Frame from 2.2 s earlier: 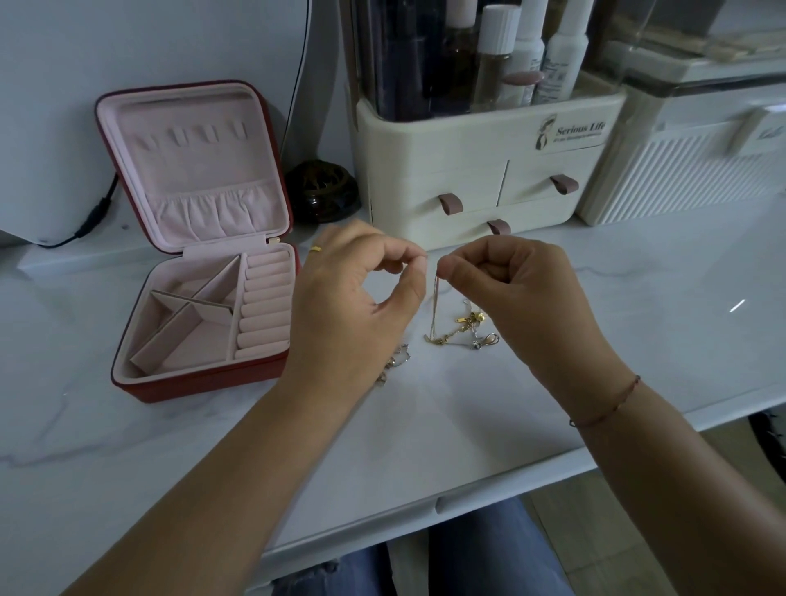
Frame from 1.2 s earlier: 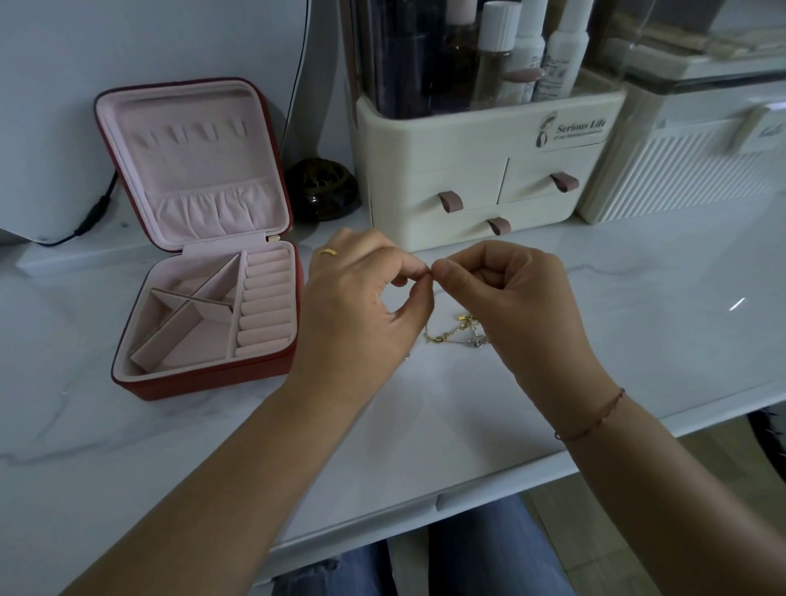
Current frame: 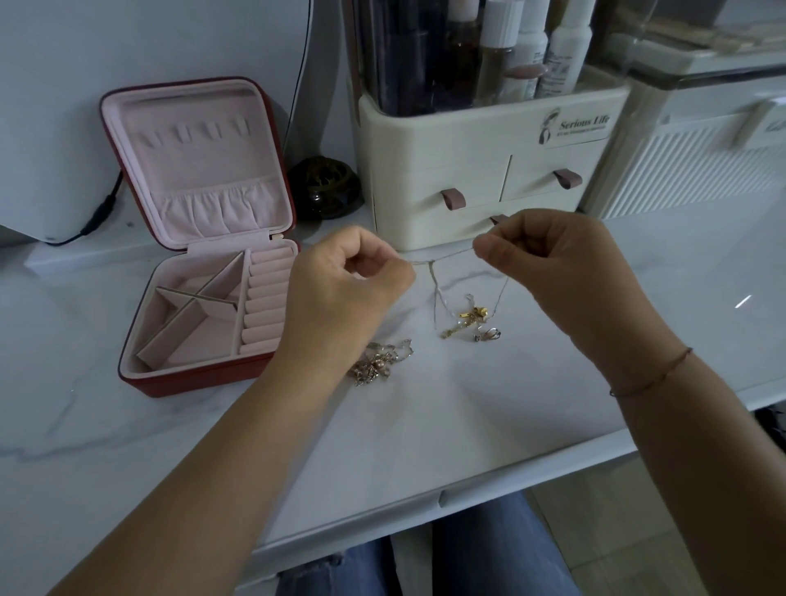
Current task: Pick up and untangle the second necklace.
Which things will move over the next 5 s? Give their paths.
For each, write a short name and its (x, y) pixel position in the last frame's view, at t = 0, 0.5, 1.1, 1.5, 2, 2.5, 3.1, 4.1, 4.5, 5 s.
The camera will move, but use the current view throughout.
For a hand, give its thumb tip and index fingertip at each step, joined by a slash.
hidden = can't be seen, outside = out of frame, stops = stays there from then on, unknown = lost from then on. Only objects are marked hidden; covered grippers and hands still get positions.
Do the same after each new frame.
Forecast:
gold necklace with pendant: (464, 315) (472, 311) (480, 265) (457, 230) (459, 253) (471, 257) (474, 309) (500, 304) (503, 326) (489, 336)
silver necklace with pendant: (484, 332) (448, 312) (482, 258) (472, 245) (479, 259) (486, 266) (452, 302) (500, 322) (514, 327) (526, 327)
left hand: (411, 267)/(403, 270) (360, 228)/(359, 234) (311, 205)/(309, 215) (316, 210)/(308, 219) (328, 219)/(324, 224) (334, 212)/(331, 220) (454, 259)/(478, 192) (347, 273)/(366, 225) (349, 281)/(365, 242) (403, 305)/(420, 300)
right hand: (475, 234)/(483, 255) (551, 248)/(550, 270) (663, 256)/(643, 300) outside/(784, 249) (677, 258)/(641, 227) (666, 252)/(624, 212) (600, 318)/(545, 239) (694, 299)/(615, 237) (674, 298)/(614, 263) (611, 314)/(614, 300)

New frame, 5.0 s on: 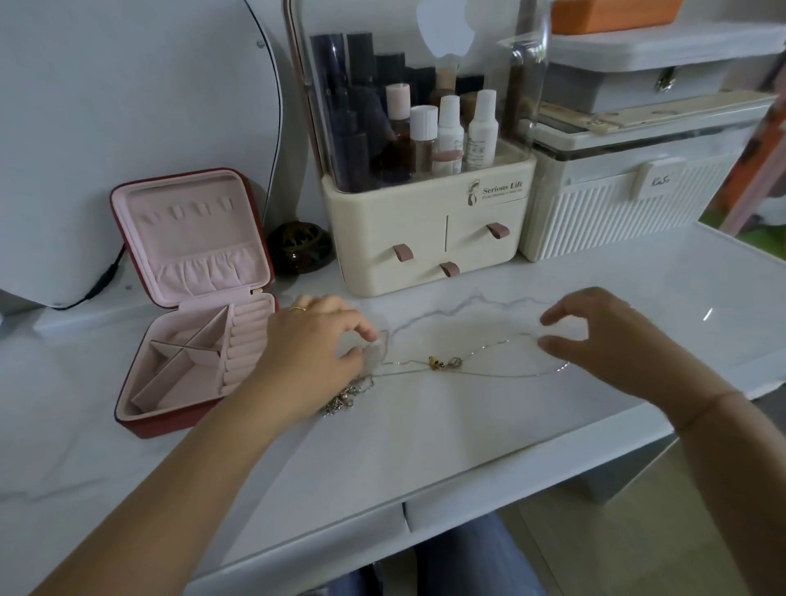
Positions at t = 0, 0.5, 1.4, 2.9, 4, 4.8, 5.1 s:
gold necklace with pendant: (436, 365) (437, 363) (450, 306) (445, 282) (486, 211) (506, 255) (507, 276)
silver necklace with pendant: (473, 356) (473, 356) (473, 356) (453, 362) (459, 355) (470, 356) (478, 358)
left hand: (361, 343)/(376, 338) (436, 360)/(428, 356) (450, 356)/(453, 332) (411, 339)/(422, 340) (445, 290)/(434, 296) (439, 298)/(467, 272) (440, 284)/(471, 258)
right hand: (539, 341)/(541, 328) (441, 362)/(437, 359) (460, 277)/(455, 293) (485, 258)/(487, 265) (542, 168)/(550, 175) (564, 223)/(573, 229) (559, 252)/(564, 257)

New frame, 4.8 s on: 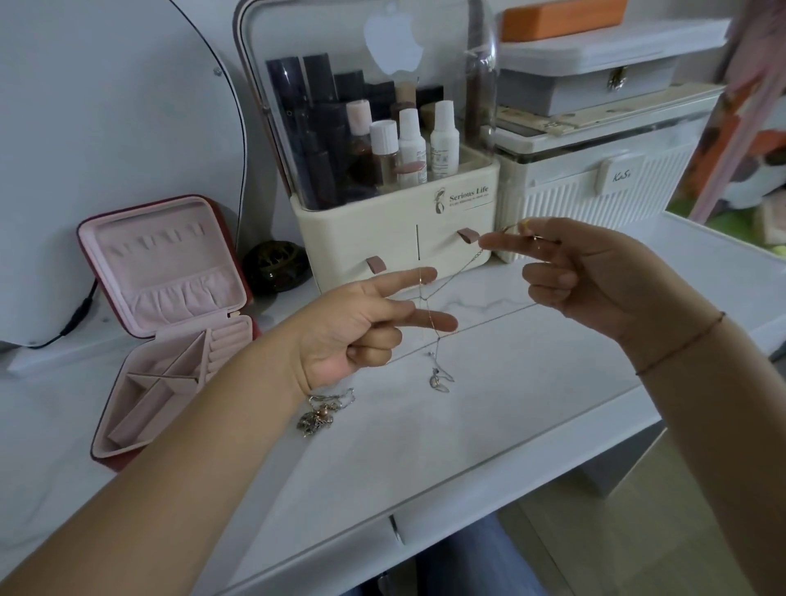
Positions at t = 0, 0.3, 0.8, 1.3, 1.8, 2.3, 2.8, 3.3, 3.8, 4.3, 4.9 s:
gold necklace with pendant: (469, 262) (472, 282) (433, 296) (368, 331) (347, 349) (360, 307) (352, 315) (362, 311) (373, 353) (347, 360) (347, 318)
silver necklace with pendant: (436, 366) (438, 368) (404, 371) stops
left hand: (410, 309)/(437, 281) (409, 296)/(438, 267) (380, 336)/(395, 316) (327, 327)/(346, 300) (312, 314)/(330, 261) (374, 286)/(368, 263) (385, 270)/(361, 291) (374, 280)/(379, 303) (350, 294)/(342, 284) (360, 312)/(359, 311) (327, 291)/(331, 297)
right hand: (523, 227)/(531, 232) (522, 254)/(527, 260) (464, 242)/(453, 246) (382, 283)/(374, 291) (364, 289)/(362, 295) (339, 318)/(333, 327) (349, 319)/(334, 320) (378, 307)/(354, 311) (377, 299)/(350, 296) (381, 306)/(354, 308) (455, 273)/(428, 270)

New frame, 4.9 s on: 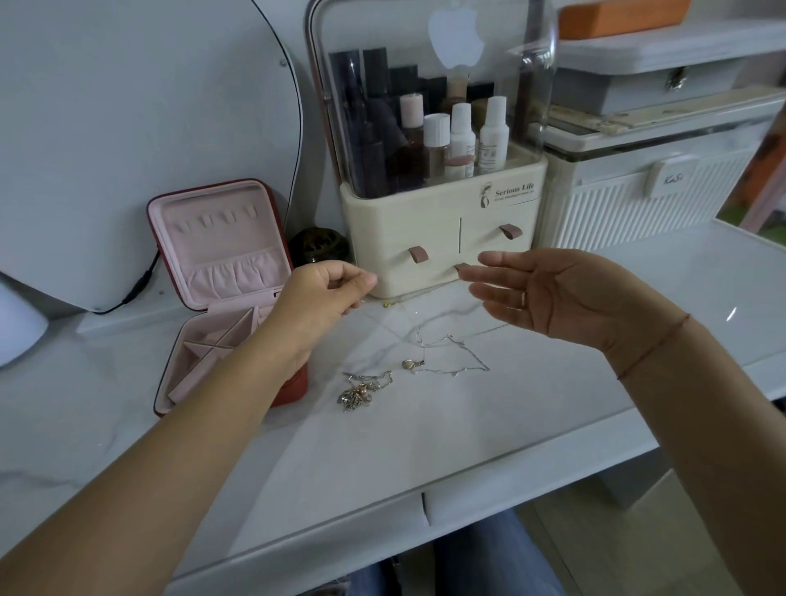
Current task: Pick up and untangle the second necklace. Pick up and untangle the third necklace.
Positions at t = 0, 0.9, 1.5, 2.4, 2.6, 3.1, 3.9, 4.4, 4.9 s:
gold necklace with pendant: (391, 302) (418, 189) (470, 229) (507, 339) (507, 352) (515, 355) (505, 353) stops
silver necklace with pendant: (445, 359) (445, 359) (445, 359) (445, 359) (445, 359) (445, 359) (388, 343) (454, 289) (472, 346)
left hand: (374, 275)/(377, 280) (405, 165)/(437, 113) (414, 250)/(434, 228) (424, 279)/(425, 287) (430, 281)/(430, 286) (428, 273)/(438, 282) (373, 303)/(397, 313) (396, 304)/(407, 319) (412, 271)/(411, 296)
right hand: (502, 263)/(473, 260) (435, 202)/(420, 178) (524, 210)/(523, 207) (577, 387)/(583, 387) (567, 393)/(577, 397) (567, 392)/(573, 386) (411, 347)/(399, 344) (525, 277)/(517, 268) (533, 406)/(529, 393)

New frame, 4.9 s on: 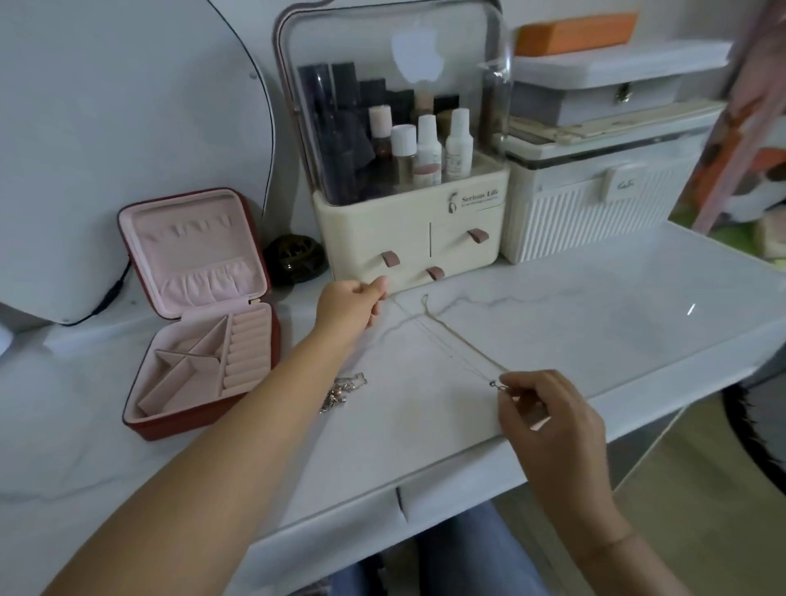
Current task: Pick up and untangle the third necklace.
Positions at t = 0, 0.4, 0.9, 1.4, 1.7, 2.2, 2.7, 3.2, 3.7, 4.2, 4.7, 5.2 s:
silver necklace with pendant: (442, 345) (451, 353) (392, 317) stops
tangled bunch of chain necklaces: (343, 390) (343, 390) (343, 390) (339, 379) (344, 319) (349, 277) (335, 272) (345, 273) (349, 291) (339, 292) (329, 287) (351, 284)
left hand: (386, 275)/(386, 299) (398, 286)/(399, 293) (315, 278)/(324, 295) (263, 298)/(279, 316) (283, 283)/(307, 294) (322, 285)/(329, 291) (294, 279)/(309, 292) (304, 275)/(311, 293) (335, 291)/(338, 288) (328, 289)/(334, 288) (319, 274)/(331, 290) (335, 291)/(338, 303)
right hand: (501, 400)/(495, 387) (506, 407)/(501, 399) (429, 391)/(428, 375) (325, 377)/(336, 387) (331, 294)/(317, 308) (347, 261)/(336, 274) (346, 272)/(343, 266) (352, 258)/(351, 264) (336, 273)/(324, 267) (342, 272)/(321, 276) (329, 283)/(331, 293) (328, 283)/(337, 300)

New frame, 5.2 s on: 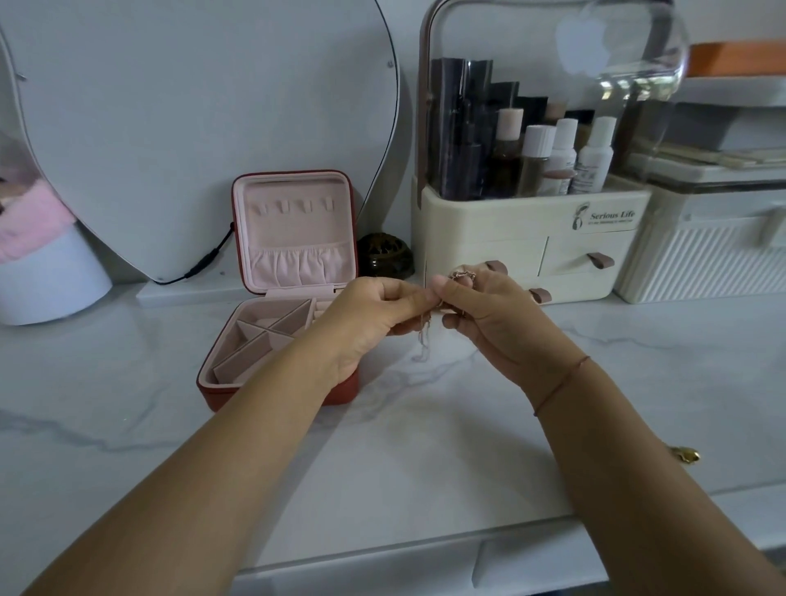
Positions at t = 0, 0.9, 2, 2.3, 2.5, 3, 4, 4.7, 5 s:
tangled bunch of chain necklaces: (450, 288) (449, 291) (448, 270) (449, 268) (447, 268) (441, 276) (419, 278) (448, 263) (449, 266)
left hand: (443, 286)/(436, 303) (430, 289)/(440, 295) (400, 256)/(405, 287) (410, 296)/(414, 280) (412, 286)/(402, 281) (430, 280)/(435, 272) (411, 262)/(420, 271) (398, 247)/(406, 261) (399, 252)/(404, 266)
right hand: (432, 278)/(441, 297) (450, 268)/(470, 280) (486, 242)/(482, 268) (488, 247)/(480, 260) (483, 248)/(478, 256) (450, 254)/(446, 262) (442, 278)/(442, 285) (481, 247)/(471, 256) (477, 244)/(475, 257)

